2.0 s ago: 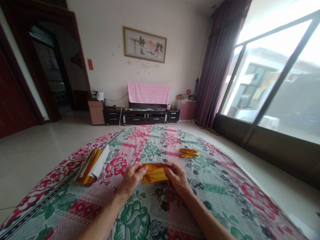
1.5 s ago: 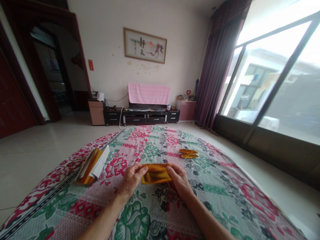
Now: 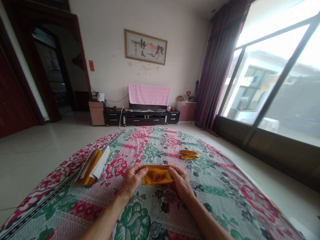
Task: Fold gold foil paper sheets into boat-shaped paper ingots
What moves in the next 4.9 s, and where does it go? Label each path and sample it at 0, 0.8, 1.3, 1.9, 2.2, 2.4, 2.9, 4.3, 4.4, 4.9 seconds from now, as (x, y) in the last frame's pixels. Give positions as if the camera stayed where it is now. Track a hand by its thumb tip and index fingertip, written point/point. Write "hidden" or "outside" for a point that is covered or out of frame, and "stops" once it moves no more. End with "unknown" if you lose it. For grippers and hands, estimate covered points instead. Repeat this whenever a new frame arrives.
left hand: (147, 169)/(148, 170) (146, 168)/(147, 171) (146, 168)/(146, 174) (145, 171)/(146, 175) (146, 170)/(146, 175) (147, 171)/(146, 176) (147, 171)/(146, 175) (150, 174)/(147, 175) (152, 176)/(147, 176) (155, 184)/(149, 177)
right hand: (169, 168)/(166, 171) (168, 169)/(165, 170) (168, 169)/(166, 168) (169, 173)/(164, 173) (169, 173)/(166, 174) (169, 173)/(166, 174) (168, 173)/(165, 174) (165, 177)/(167, 177) (163, 179)/(167, 178) (161, 184)/(166, 176)

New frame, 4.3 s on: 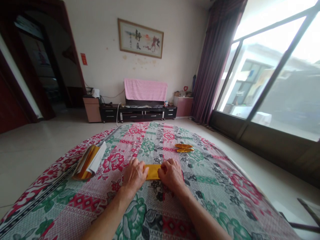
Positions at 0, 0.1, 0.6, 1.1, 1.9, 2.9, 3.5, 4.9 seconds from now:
left hand: (147, 167)/(144, 168) (148, 168)/(144, 169) (151, 175)/(145, 170) (147, 177)/(145, 168) (138, 174)/(144, 168) (145, 177)/(144, 168) (146, 169)/(143, 171) (149, 174)/(150, 172)
right hand: (161, 169)/(163, 170) (159, 171)/(163, 170) (157, 176)/(162, 169) (166, 177)/(161, 168) (167, 175)/(162, 171) (161, 178)/(162, 169) (165, 177)/(163, 162) (167, 169)/(163, 163)

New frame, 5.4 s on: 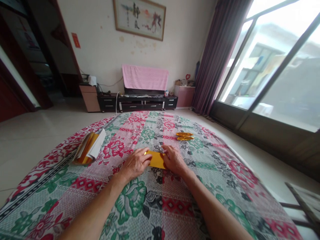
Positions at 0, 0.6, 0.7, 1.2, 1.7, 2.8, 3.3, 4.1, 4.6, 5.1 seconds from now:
gold foil paper sheet: (156, 159) (154, 163) (154, 163) (157, 168) (155, 162) (157, 162) (157, 158) (154, 157) (160, 164) (160, 156)
left hand: (149, 160)/(153, 156) (145, 152)/(142, 156) (148, 156)/(145, 158) (154, 166)/(159, 165) (150, 163)/(151, 156) (153, 165)/(156, 145) (151, 162)/(154, 143) (146, 155)/(149, 154) (145, 153)/(151, 145) (152, 159)/(154, 159)
right hand: (166, 155)/(161, 147) (162, 157)/(158, 152) (161, 159)/(156, 152) (164, 161)/(155, 151) (164, 162)/(157, 152) (161, 155)/(160, 145) (165, 151)/(165, 142) (163, 155)/(161, 152) (168, 158)/(164, 153) (164, 155)/(161, 151)

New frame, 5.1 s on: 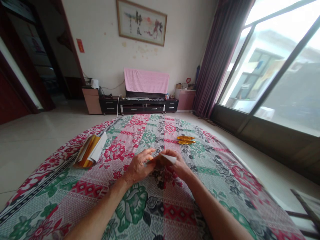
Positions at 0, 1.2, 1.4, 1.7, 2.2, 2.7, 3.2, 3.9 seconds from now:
gold foil paper sheet: (161, 160) (155, 156) (156, 156) (157, 161) stops
left hand: (154, 163)/(155, 163) (143, 157)/(148, 155) (143, 157)/(149, 155) (144, 164)/(152, 164) (150, 165)/(151, 166) (150, 158)/(151, 161) (150, 157)/(153, 154) (151, 157)/(151, 161)
right hand: (165, 159)/(162, 155) (165, 160)/(160, 159) (166, 159)/(161, 158) (169, 163)/(165, 163) (171, 166)/(168, 168) (167, 156)/(167, 162) stops

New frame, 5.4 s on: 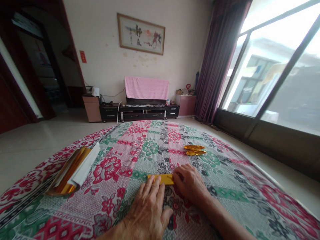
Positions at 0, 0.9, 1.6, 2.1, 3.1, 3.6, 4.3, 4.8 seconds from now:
right hand: (175, 173)/(175, 178) (175, 172)/(175, 178) (174, 172)/(175, 178) (174, 172)/(175, 177) (174, 172)/(175, 177) (175, 172)/(175, 177) (177, 174)/(176, 175) (180, 168)/(175, 169)

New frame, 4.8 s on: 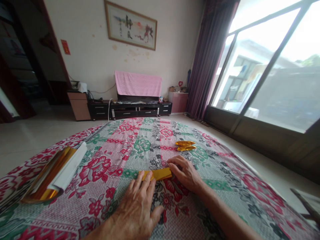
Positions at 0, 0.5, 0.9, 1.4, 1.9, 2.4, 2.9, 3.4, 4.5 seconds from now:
gold foil paper sheet: (157, 175) (156, 177) (154, 183) (154, 187) (153, 169) (153, 174) (151, 166) (148, 165) (153, 162)
left hand: (160, 206)/(155, 180) (153, 187)/(155, 179) (154, 189)/(154, 180) (149, 188)/(158, 178) (146, 163)/(149, 165) (147, 167)/(149, 169) (140, 162)/(143, 162) (138, 161)/(142, 161) (140, 164)/(144, 163)
right hand: (171, 164)/(167, 165) (168, 176)/(162, 178) (165, 173)/(161, 178) (166, 171)/(158, 170) (165, 164)/(163, 163) (165, 164)/(160, 166) (165, 173)/(162, 151) (165, 170)/(161, 169) (166, 164)/(165, 164)

